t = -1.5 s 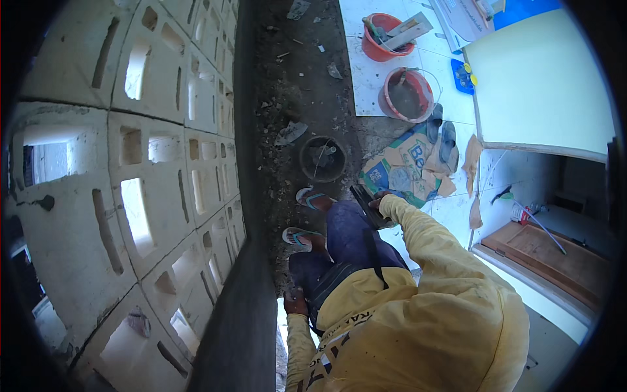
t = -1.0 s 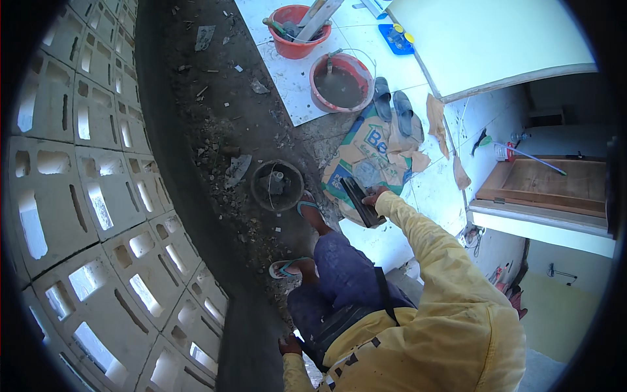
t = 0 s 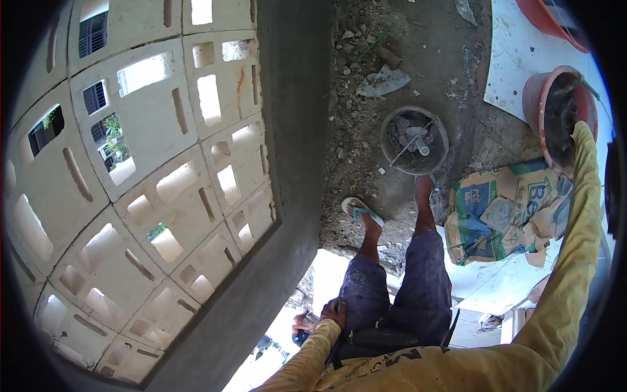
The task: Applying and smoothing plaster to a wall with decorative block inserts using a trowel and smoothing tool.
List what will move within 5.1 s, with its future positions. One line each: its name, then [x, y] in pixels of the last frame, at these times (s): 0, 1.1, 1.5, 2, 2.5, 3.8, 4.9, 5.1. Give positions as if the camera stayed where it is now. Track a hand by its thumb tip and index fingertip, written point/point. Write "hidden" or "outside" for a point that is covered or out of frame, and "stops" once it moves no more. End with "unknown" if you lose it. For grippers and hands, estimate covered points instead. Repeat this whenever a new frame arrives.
black rectangular plastering float: [566, 120] [518, 140] [481, 158] [398, 181] [303, 166] [294, 149] [302, 197] [301, 198]
left hand: [346, 304]/[338, 301] [405, 228]/[400, 215] [363, 268]/[358, 260] [372, 285]/[364, 275] [368, 285]/[362, 274] [360, 285]/[356, 274] [365, 289]/[358, 276] [365, 290]/[358, 277]
right hand: [572, 115]/[572, 119] [525, 151]/[530, 142] [485, 169]/[486, 161] [403, 192]/[397, 183] [306, 172]/[308, 163] [293, 153]/[303, 149] [303, 201]/[308, 199] [302, 202]/[308, 198]

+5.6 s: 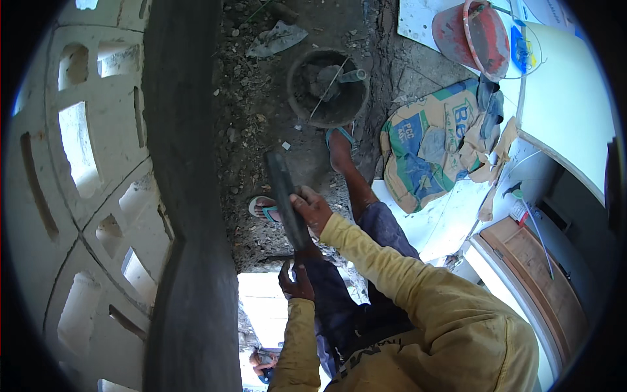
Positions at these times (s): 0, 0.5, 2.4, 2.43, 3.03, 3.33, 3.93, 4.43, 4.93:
black rectangular plastering float: [287, 199] [425, 150] [412, 160] [413, 159] [411, 161] [412, 156] [400, 115] [350, 106] [284, 146]
pointed trowel with teal handle: [345, 76] [345, 76] [344, 97] [344, 98] [340, 100] [343, 105] [351, 135] [335, 176] [283, 216]
left hand: [302, 263]/[290, 261] [334, 82]/[350, 80] [352, 104]/[344, 105] [352, 105]/[346, 108] [328, 105]/[342, 106] [336, 109]/[340, 111] [371, 181]/[359, 173] [355, 206]/[334, 190] [303, 237]/[280, 226]
right hand: [295, 196]/[293, 197] [437, 149]/[426, 152] [420, 157]/[413, 164] [420, 156]/[413, 163] [417, 156]/[411, 163] [419, 152]/[412, 158] [407, 115]/[405, 116] [359, 115]/[358, 106] [286, 162]/[304, 146]

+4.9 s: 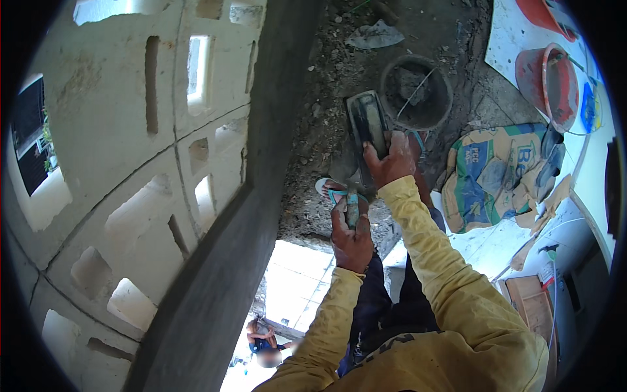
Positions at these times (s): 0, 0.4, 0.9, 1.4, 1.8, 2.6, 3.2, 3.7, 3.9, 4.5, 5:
black rectangular plastering float: [369, 132] [303, 139] [273, 140] [283, 132] [280, 141] [285, 151] [308, 176] [311, 155] [317, 135] [287, 121] [282, 111]
pointed trowel with teal handle: [353, 191] [298, 242] [305, 266] [309, 264] [310, 264] [304, 259] [298, 215] [300, 195] [302, 194] [294, 251] [305, 252]
left hand: [364, 215]/[347, 200] [313, 275]/[304, 267] [318, 293]/[309, 286] [320, 292]/[311, 285] [322, 291]/[312, 284] [317, 287]/[307, 280] [314, 238]/[296, 224] [321, 224]/[301, 211] [323, 234]/[304, 220] [314, 281]/[298, 272] [321, 284]/[306, 272]
right hand: [368, 146]/[387, 138] [303, 146]/[309, 138] [274, 145]/[280, 138] [285, 135]/[294, 132] [282, 144]/[292, 143] [284, 153]/[295, 150] [314, 190]/[323, 179] [314, 168]/[329, 159] [316, 148]/[324, 143] [288, 126]/[294, 120] [282, 117]/[294, 113]

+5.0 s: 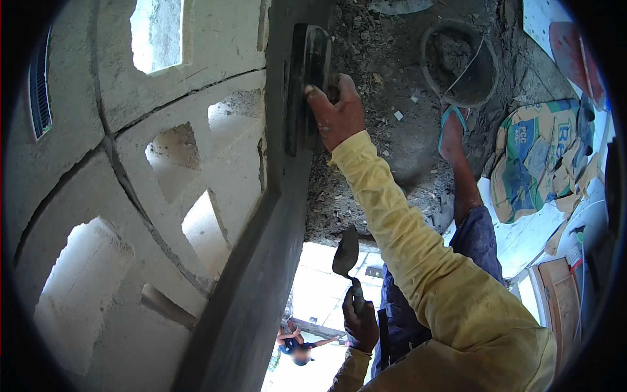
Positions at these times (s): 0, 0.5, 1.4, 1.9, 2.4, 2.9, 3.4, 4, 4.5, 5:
black rectangular plastering float: [308, 86] [303, 80] [308, 160] [322, 173] [355, 195] [346, 171] [310, 168] [311, 152] [304, 155] [300, 133]
pointed trowel with teal handle: [348, 265] [351, 263] [356, 268] [346, 273] [336, 236] [337, 223] [320, 285] [337, 281] stops
left hand: [371, 302]/[351, 289] [372, 302]/[356, 288] [377, 302]/[359, 289] [368, 304]/[352, 294] [362, 267]/[337, 252] [367, 255]/[342, 239] [346, 313]/[327, 303] [359, 312]/[343, 300] stops
right hand: [310, 93]/[324, 88] [309, 87]/[317, 88] [310, 160]/[318, 157] [323, 175]/[330, 172] [359, 215]/[371, 198] [352, 189]/[366, 173] [311, 182]/[318, 169] [311, 160]/[321, 156] [307, 160]/[318, 157] [305, 138]/[314, 134]

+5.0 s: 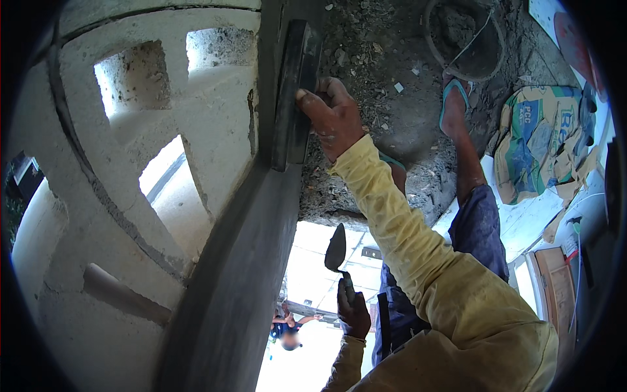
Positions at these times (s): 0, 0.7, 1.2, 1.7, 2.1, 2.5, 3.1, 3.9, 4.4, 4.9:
black rectangular plastering float: [296, 93] [297, 117] [328, 38] [298, 106] [294, 116] [315, 21] [304, 8] [543, 120] [551, 148] [552, 144]
pointed trowel with teal handle: [337, 260] [339, 260] [343, 260] [345, 260] [344, 260] [346, 262] [344, 258] [481, 99] [471, 50] [461, 56]
left hand: [358, 297]/[344, 280] [359, 294]/[341, 278] [363, 293]/[345, 278] [365, 293]/[349, 278] [366, 294]/[350, 279] [366, 294]/[350, 281] [363, 292]/[346, 278] [489, 154]/[480, 121] [487, 84]/[478, 72] [475, 97]/[464, 83]
right hand: [302, 97]/[311, 96] [302, 140]/[318, 124] [327, 45]/[340, 46] [301, 113]/[312, 109] [298, 140]/[314, 120] [316, 31]/[334, 24] [310, 10]/[320, 16] [550, 124]/[545, 123] [557, 151]/[553, 149] [559, 147]/[552, 146]

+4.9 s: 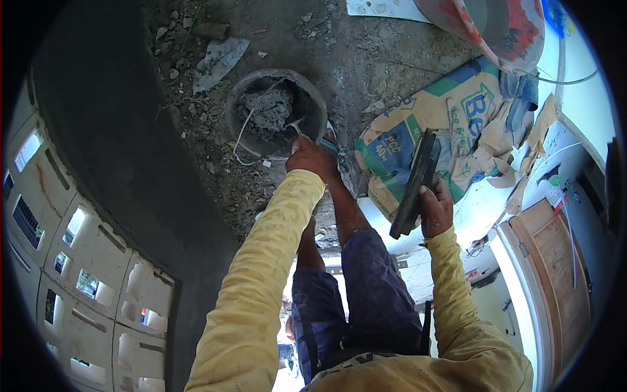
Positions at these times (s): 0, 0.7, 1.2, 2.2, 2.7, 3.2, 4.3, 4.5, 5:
black rectangular plastering float: [415, 183] [328, 158] [230, 220] [155, 213] [167, 207] [156, 220] [158, 199] [155, 211] [128, 128]
pointed trowel with teal handle: [292, 123] [261, 202] [223, 270] [211, 304] [208, 310] [212, 307] [205, 308] [205, 306] [207, 313]
left hand: [314, 162]/[304, 150] [264, 270]/[257, 241] [253, 314]/[235, 288] [233, 330]/[223, 330] [226, 329]/[220, 324] [230, 325]/[222, 322] [228, 324]/[221, 322] [229, 323]/[221, 321] [227, 326]/[218, 325]
right hand: [424, 187]/[422, 182] [336, 162]/[338, 144] [248, 238]/[253, 211] [158, 216]/[162, 205] [167, 208]/[175, 199] [165, 227]/[166, 211] [162, 204]/[166, 188] [163, 215]/[164, 200] [129, 131]/[141, 112]

